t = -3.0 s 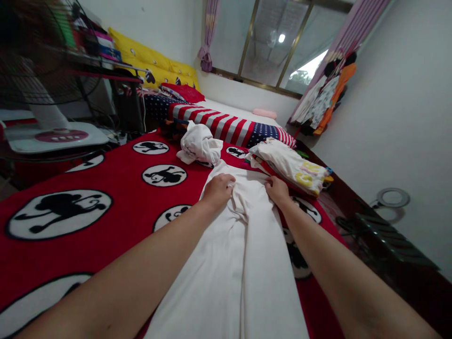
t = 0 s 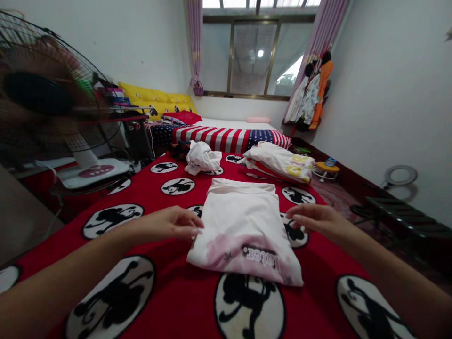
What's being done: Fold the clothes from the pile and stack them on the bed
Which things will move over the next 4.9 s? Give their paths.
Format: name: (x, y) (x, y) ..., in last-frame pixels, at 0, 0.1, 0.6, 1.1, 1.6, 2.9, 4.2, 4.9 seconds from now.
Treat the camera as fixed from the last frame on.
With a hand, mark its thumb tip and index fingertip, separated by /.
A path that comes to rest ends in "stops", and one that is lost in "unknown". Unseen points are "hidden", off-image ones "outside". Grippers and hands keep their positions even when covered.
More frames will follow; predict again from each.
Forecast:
white T-shirt with pink print: (244, 229) (242, 229) (238, 228) (241, 228) (242, 229) (245, 218) (248, 217) (241, 207)
left hand: (202, 236)/(205, 233) (213, 209)/(209, 204) (222, 183)/(218, 186) (219, 175)/(213, 179) (218, 192)/(212, 191) (246, 199)/(237, 186) (238, 193)/(236, 182) (210, 182)/(209, 177)
right hand: (289, 218)/(285, 218) (268, 202)/(267, 201) (241, 202)/(239, 197) (263, 186)/(260, 181) (273, 196)/(278, 201) (267, 192)/(265, 186) (248, 199)/(247, 186) (242, 226)/(229, 222)

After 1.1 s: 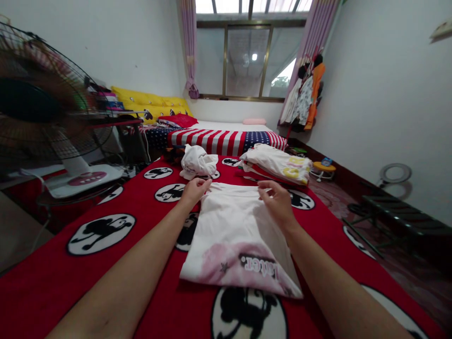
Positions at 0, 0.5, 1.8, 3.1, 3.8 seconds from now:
white T-shirt with pink print: (239, 235) (240, 237) (243, 225) (246, 223) (238, 213)
left hand: (214, 180)/(209, 184) (214, 198)/(208, 197) (243, 205)/(234, 190) (235, 199)/(233, 187) (206, 188)/(205, 182)
right hand: (260, 191)/(258, 186) (271, 201)/(277, 205) (265, 197)/(262, 190) (246, 204)/(244, 191) (239, 234)/(226, 230)

